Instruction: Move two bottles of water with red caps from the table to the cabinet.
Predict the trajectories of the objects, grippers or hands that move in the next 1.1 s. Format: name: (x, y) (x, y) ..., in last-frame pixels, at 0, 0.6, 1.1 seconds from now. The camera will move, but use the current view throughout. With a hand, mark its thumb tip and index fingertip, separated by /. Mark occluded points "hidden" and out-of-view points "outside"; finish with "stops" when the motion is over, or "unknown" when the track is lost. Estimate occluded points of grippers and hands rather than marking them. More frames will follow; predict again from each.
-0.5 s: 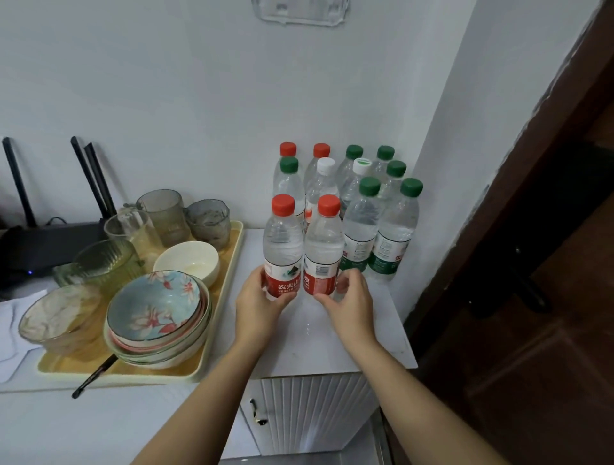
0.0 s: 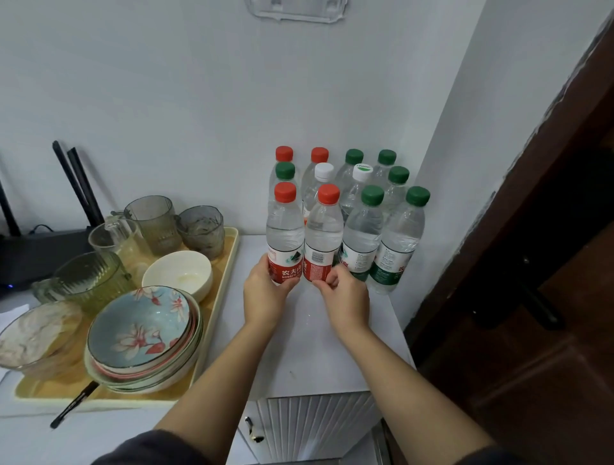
left hand: (299, 279)/(282, 260) (307, 275)/(277, 237) (305, 277)/(288, 249)
right hand: (315, 282)/(328, 286) (358, 284)/(414, 259) (352, 280)/(390, 254)

